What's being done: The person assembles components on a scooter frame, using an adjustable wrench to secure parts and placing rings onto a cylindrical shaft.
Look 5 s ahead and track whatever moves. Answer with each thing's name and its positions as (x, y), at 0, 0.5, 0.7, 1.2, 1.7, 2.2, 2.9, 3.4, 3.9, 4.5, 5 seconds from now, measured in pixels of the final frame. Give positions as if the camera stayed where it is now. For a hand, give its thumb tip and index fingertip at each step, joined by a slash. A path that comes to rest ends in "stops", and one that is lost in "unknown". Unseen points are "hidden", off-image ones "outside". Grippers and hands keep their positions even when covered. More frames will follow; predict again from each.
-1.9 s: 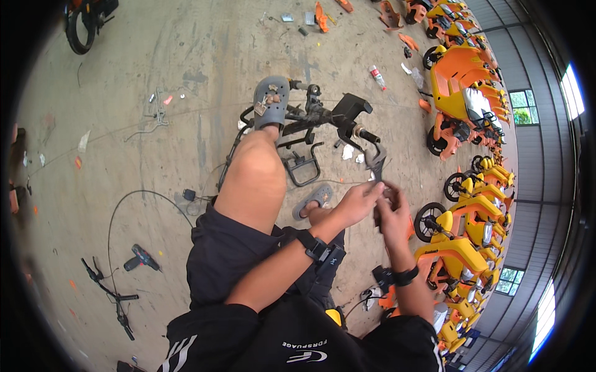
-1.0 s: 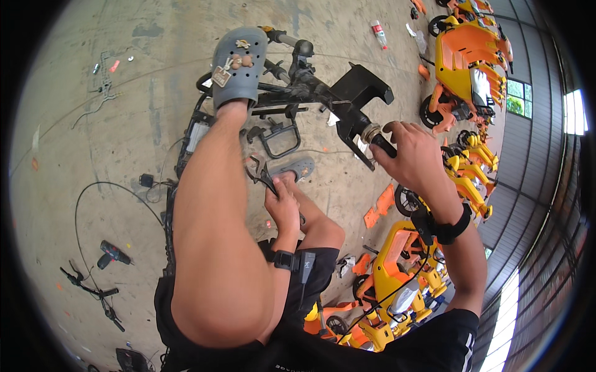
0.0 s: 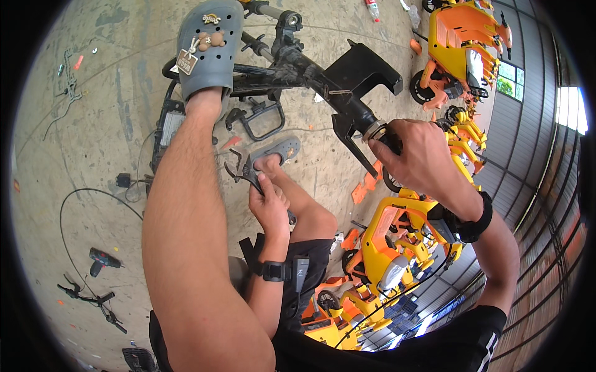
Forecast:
adjustable wrench: (256, 182) (274, 173) (279, 163) (298, 123) (345, 36) (249, 65) (234, 160) (204, 179) (211, 175) (203, 181) (208, 186)
left hand: (261, 175)/(274, 179) (269, 161)/(274, 164) (321, 170)/(309, 168) (458, 160)/(450, 150) (398, 67)/(386, 65) (300, 69)/(301, 71) (231, 120)/(252, 117) (210, 136)/(253, 140) (211, 130)/(250, 137) (199, 127)/(240, 139) (203, 135)/(247, 146)
right hand: (379, 146)/(402, 148) (438, 157)/(432, 139) (395, 205)/(396, 185) (375, 212)/(372, 193) (425, 241)/(417, 229) (446, 352)/(444, 353) outside outside outside outside outside

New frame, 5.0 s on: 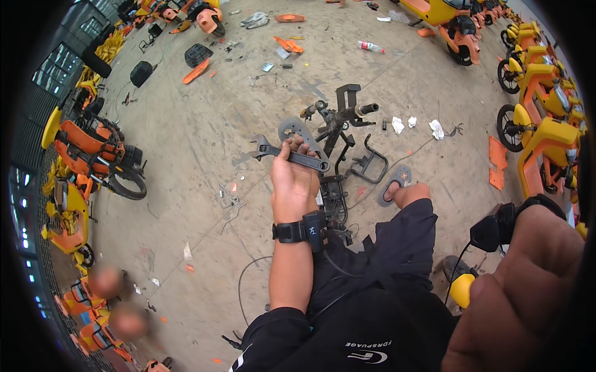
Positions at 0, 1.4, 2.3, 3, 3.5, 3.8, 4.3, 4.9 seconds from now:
right hand: (496, 277)/(501, 271) (516, 278)/(525, 272) (493, 284)/(501, 278) (506, 283)/(516, 277) (503, 284)/(513, 276) (489, 284)/(499, 278) (489, 286)/(499, 279) (411, 288)/(404, 286)

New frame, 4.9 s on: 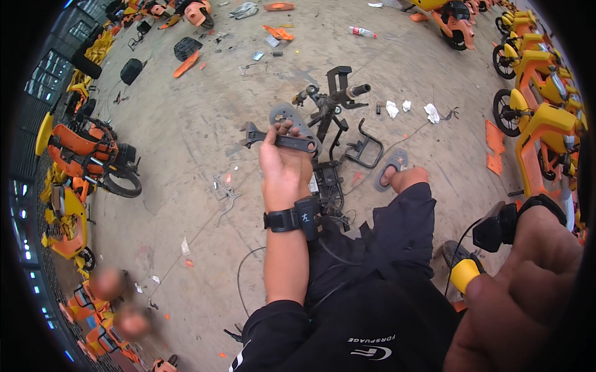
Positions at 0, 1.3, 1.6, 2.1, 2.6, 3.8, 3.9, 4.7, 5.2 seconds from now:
adjustable wrench: (278, 140) (415, 117) (391, 99) (372, 83) (376, 88) (376, 110) (375, 111) (378, 103) (382, 104)
left hand: (266, 127)/(275, 124) (403, 151)/(395, 151) (396, 160)/(393, 156) (400, 160)/(394, 153) (396, 162)/(392, 156) (338, 104)/(335, 102) (342, 105)/(338, 102) (349, 104)/(339, 100) (348, 105)/(339, 102)
right hand: (413, 276)/(405, 274) (416, 118)/(413, 120) (391, 98)/(388, 99) (375, 82)/(370, 81) (379, 90)/(374, 87) (379, 110)/(376, 106) (378, 110)/(376, 107) (377, 106)/(374, 101) (384, 104)/(382, 101)

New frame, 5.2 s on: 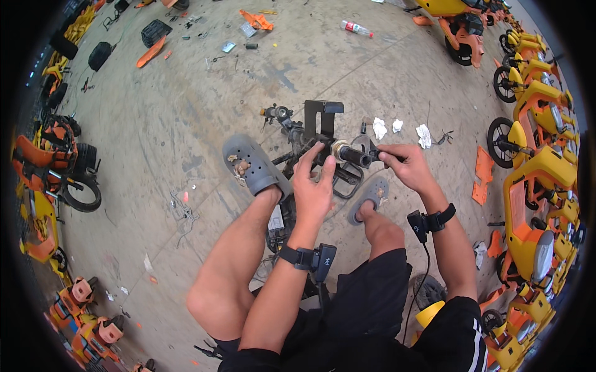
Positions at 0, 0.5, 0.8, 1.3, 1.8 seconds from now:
adjustable wrench: (379, 154) (374, 149) (377, 152) (359, 159) (363, 163)
left hand: (332, 158)/(321, 146) (327, 159)/(315, 145) (324, 166)/(323, 140) (316, 167)/(332, 142) (321, 158)/(342, 139)
right hand: (382, 156)/(379, 149) (377, 151)/(374, 144) (354, 160)/(352, 151) (344, 157)/(337, 150) (351, 159)/(343, 155)

